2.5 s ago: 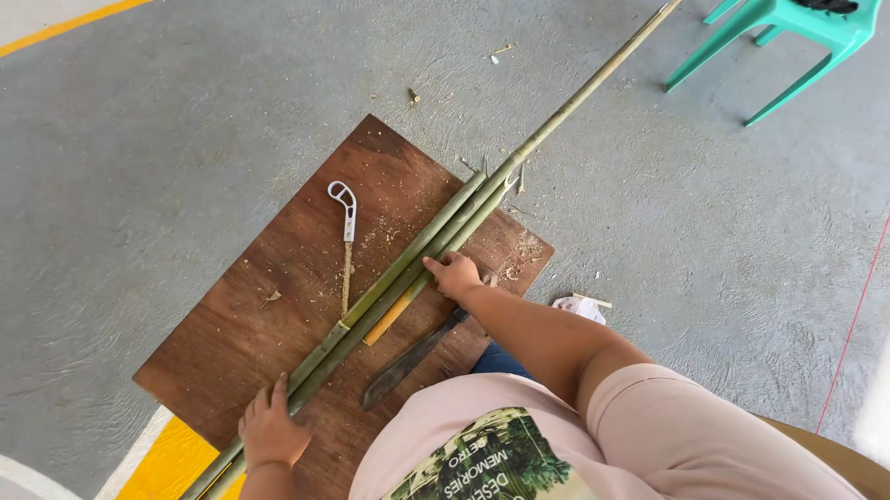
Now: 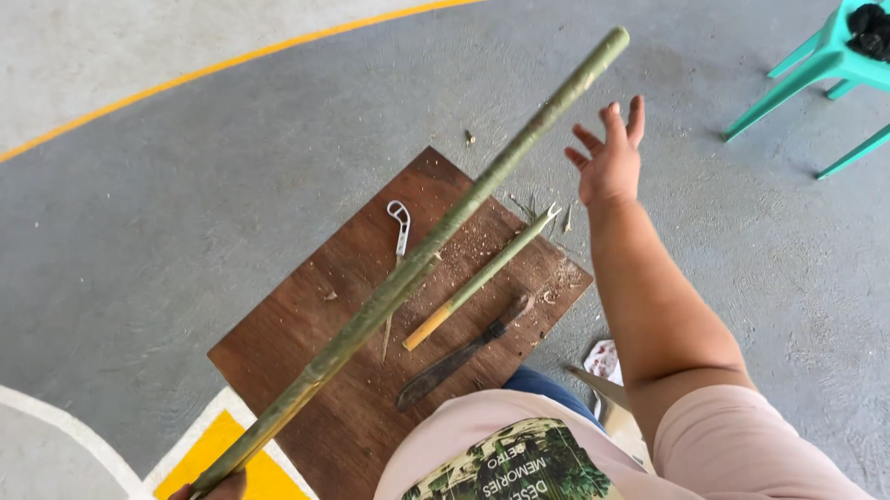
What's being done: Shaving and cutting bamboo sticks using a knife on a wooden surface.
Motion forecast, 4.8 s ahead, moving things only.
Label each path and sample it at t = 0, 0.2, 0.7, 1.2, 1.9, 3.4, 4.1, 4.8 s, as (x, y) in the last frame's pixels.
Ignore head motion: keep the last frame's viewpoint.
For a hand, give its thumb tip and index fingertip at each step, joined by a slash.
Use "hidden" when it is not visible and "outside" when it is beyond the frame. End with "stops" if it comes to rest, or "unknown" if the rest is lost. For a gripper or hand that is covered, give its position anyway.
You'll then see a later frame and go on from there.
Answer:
long tapered green bamboo pole: hidden hidden (278, 483) (286, 465) (288, 458) (289, 454) (307, 447) (304, 450)
medium green bamboo pole: hidden (406, 337) (383, 368) (356, 382) (360, 383) (363, 379) (358, 384) (350, 392)
short bamboo piece with orange end: (483, 276) (483, 276) (483, 276) (483, 276) (483, 276) (483, 276) (483, 276) (507, 327)
right hand: (614, 110)/(640, 102) (594, 125)/(632, 118) (568, 173)/(617, 147) (540, 201)/(580, 172) (517, 232)/(558, 208) (531, 214)/(562, 203) (538, 215)/(564, 227) (583, 211)/(574, 213)

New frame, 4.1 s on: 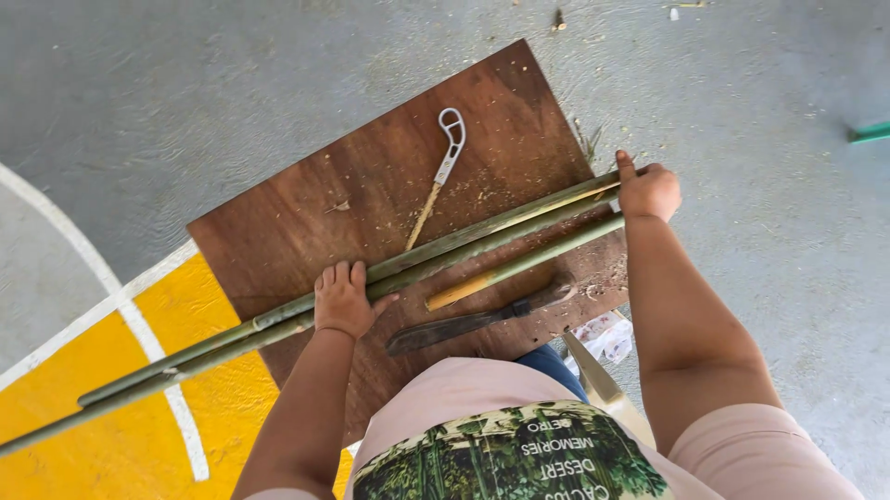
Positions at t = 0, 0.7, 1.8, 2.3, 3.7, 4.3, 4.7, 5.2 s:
long tapered green bamboo pole: (306, 322) (303, 325) (306, 328) (308, 327) (347, 316) (353, 314) (351, 305) (347, 291)
medium green bamboo pole: (369, 276) (359, 282) (361, 284) (363, 283) (420, 271) (417, 271) (413, 260) (427, 239)
short bamboo piece with orange end: (526, 262) (531, 248) (519, 267) (499, 272) (443, 262) stops
small hand saw with white handle: (435, 187) (435, 187) (435, 187) (435, 187) (435, 187) (434, 138) (457, 193) (463, 190)
left hand: (396, 297)/(361, 264) (392, 302)/(362, 266) (386, 299)/(365, 269) (391, 301)/(369, 269) (463, 280)/(441, 246) (457, 283)/(434, 249) (459, 267)/(435, 233) (475, 248)/(451, 213)
right hand: (619, 154)/(640, 177) (675, 166)/(659, 164) (634, 210)/(644, 199) (630, 203)/(649, 172) (538, 154)/(517, 128) (486, 141)/(499, 130) (499, 241)/(527, 210) (517, 226)/(519, 189)

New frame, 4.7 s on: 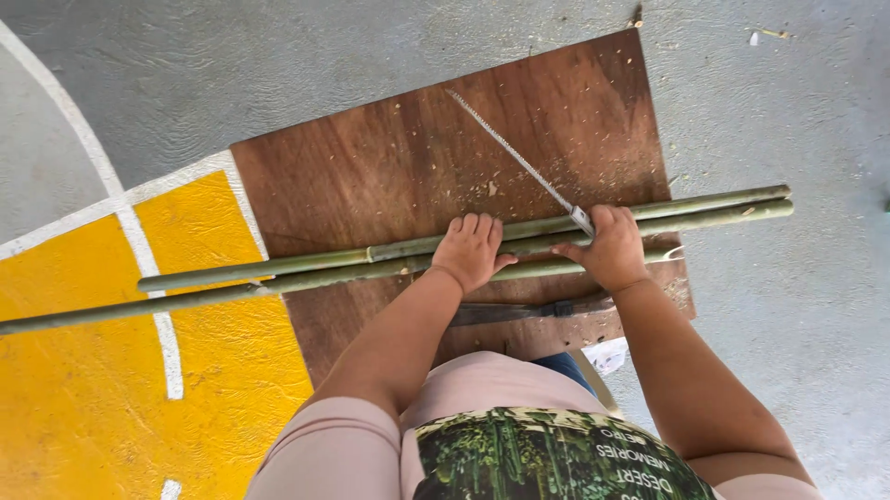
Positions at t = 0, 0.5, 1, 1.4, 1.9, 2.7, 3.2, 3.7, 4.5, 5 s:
long tapered green bamboo pole: (389, 268) (386, 252) (434, 239) (429, 236) (448, 238) (468, 215) (468, 197) (471, 204) (455, 198) (454, 203)
medium green bamboo pole: (466, 240) (485, 223) (535, 206) (557, 204) (579, 209) (695, 160) (714, 106) (738, 92) (716, 83) (716, 85)
small hand saw with white handle: (549, 189) (555, 187) (613, 185) (633, 184) (670, 209) (706, 189) (714, 275) (710, 387) (485, 251) (496, 270)
left hand: (512, 260)/(495, 219) (532, 245)/(516, 204) (610, 225)/(593, 187) (546, 246)/(520, 191) (450, 250)/(423, 206) (580, 210)/(560, 167) (629, 166)/(606, 130) (659, 157)/(635, 118) (651, 143)/(632, 103) (655, 143)/(635, 106)
right hand: (560, 246)/(598, 224) (582, 236)/(597, 201) (632, 224)/(645, 197) (638, 221)/(650, 207) (660, 227)/(673, 215) (679, 198)/(701, 196) (725, 310)/(732, 305) (733, 421)/(725, 414) (507, 336)/(511, 308) (522, 394)/(527, 366)

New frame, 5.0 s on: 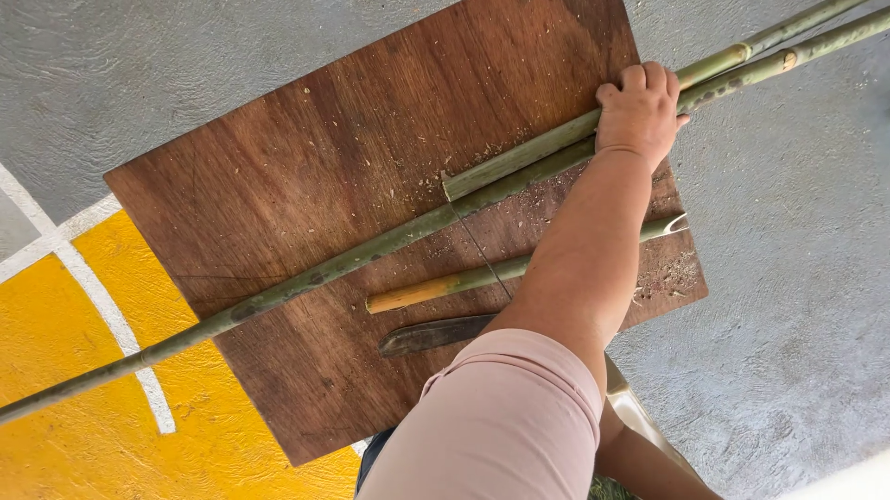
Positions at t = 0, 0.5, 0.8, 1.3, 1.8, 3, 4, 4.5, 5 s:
long tapered green bamboo pole: (445, 215) (448, 226) (447, 224) (445, 226) (445, 226) (518, 191) (465, 192) (477, 165) (507, 141)
medium green bamboo pole: (765, 40) (766, 31) (761, 32) (754, 31) (753, 35) (723, 60) (551, 247) (461, 335) (485, 310)
small hand saw with white handle: (496, 276) (499, 278) (495, 279) (492, 278) (489, 279) (776, 92) (757, 77) (885, 20) outside
left hand: (686, 119)/(657, 75) (687, 116)/(658, 71) (684, 115)/(656, 70) (682, 113)/(651, 70) (680, 116)/(651, 72) (658, 120)/(592, 110) (324, 413)/(319, 406) (233, 497)/(223, 497) (310, 408)/(297, 403)
right hand: (552, 416)/(549, 380) (592, 435)/(587, 391) (588, 425)/(584, 377) (514, 448)/(519, 375) (515, 422)/(525, 343) (724, 79)/(701, 97) (729, 73)/(720, 77) outside/(827, 2) outside

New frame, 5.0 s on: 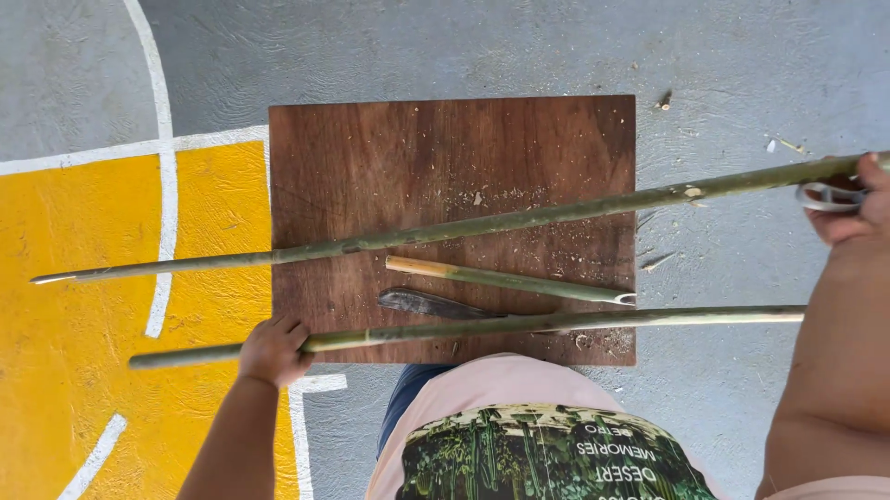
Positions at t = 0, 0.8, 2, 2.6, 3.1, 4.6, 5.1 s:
long tapered green bamboo pole: (535, 217) (525, 259) (555, 245) (547, 243) (577, 224) (572, 219) (571, 219)
medium green bamboo pole: (473, 328) (487, 304) (475, 308) (423, 298) (441, 295) (461, 285) (461, 285)
small hand saw with white handle: (848, 199) (810, 269) (768, 296) (700, 278) (663, 273) (622, 274) (624, 273)
left hand: (311, 348)/(304, 340) (406, 278)/(397, 249) (457, 247)/(456, 226) (468, 245)/(467, 224) (520, 227)/(520, 206) (573, 230)/(555, 212) (573, 230)/(555, 213)
right hand: (873, 162)/(851, 163) (774, 251)/(766, 252) (696, 304)/(712, 310) (648, 309)/(654, 322) (654, 320)/(661, 326) (615, 339)/(629, 303) (621, 337)/(631, 303)

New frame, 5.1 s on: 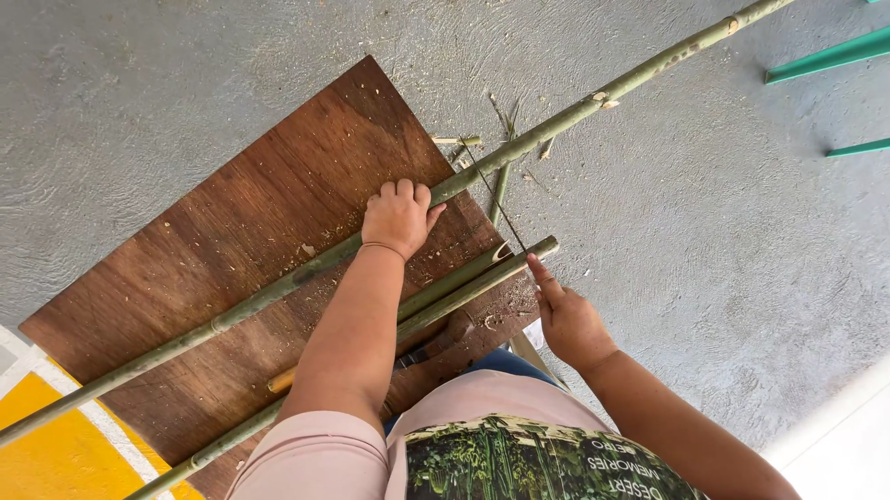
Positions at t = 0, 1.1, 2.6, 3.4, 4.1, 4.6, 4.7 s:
small hand saw with white handle: (510, 226) (499, 209) (499, 204) (497, 198) (490, 184) (491, 186) (499, 200)
right hand: (538, 295)/(533, 254) (525, 274)/(519, 232) (527, 268)/(520, 227) (526, 264)/(519, 224) (516, 252)/(510, 208) (516, 253)/(511, 210) (522, 262)/(516, 220)

